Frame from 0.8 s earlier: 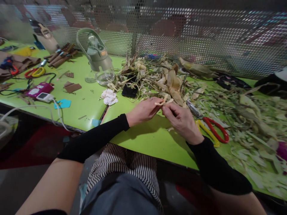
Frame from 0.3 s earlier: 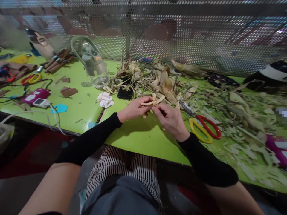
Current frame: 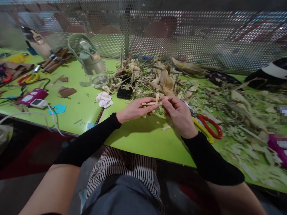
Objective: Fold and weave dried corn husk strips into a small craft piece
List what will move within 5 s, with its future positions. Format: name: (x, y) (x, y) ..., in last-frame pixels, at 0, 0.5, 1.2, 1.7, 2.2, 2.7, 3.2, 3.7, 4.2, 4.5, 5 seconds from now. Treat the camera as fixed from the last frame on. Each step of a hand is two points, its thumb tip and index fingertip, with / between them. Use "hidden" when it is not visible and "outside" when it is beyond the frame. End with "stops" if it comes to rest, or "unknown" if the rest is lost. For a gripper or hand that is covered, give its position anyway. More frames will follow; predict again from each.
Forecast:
left hand: (159, 106)/(160, 105) (160, 106)/(153, 105) (159, 106)/(161, 102) (160, 106)/(156, 104) (160, 105)/(157, 104) (158, 102)/(156, 100) (153, 103)/(155, 102) (160, 105)/(155, 104) (158, 104)/(154, 105) (156, 103)/(154, 105) (159, 104)/(152, 104)
right hand: (162, 98)/(160, 104) (160, 98)/(162, 100) (156, 105)/(162, 115) (152, 106)/(155, 106) (164, 98)/(164, 102) (154, 104)/(158, 111) (161, 100)/(163, 107) (154, 106)/(157, 112) (159, 102)/(160, 100) (156, 106)/(159, 102) (156, 106)/(160, 103)

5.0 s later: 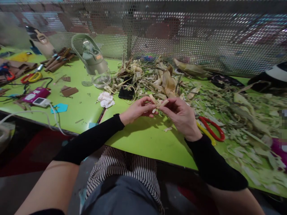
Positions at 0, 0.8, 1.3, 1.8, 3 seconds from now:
small woven corn husk piece: (157, 106) (155, 105) (156, 102) (158, 103) (154, 100)
left hand: (160, 105)/(154, 105) (156, 103)/(156, 99) (157, 104)/(159, 96) (160, 107)/(160, 96) (157, 101)/(154, 99)
right hand: (158, 107)/(162, 104) (158, 105)/(158, 104) (153, 109)/(156, 115) (156, 110)/(164, 119) (152, 113)/(149, 111)

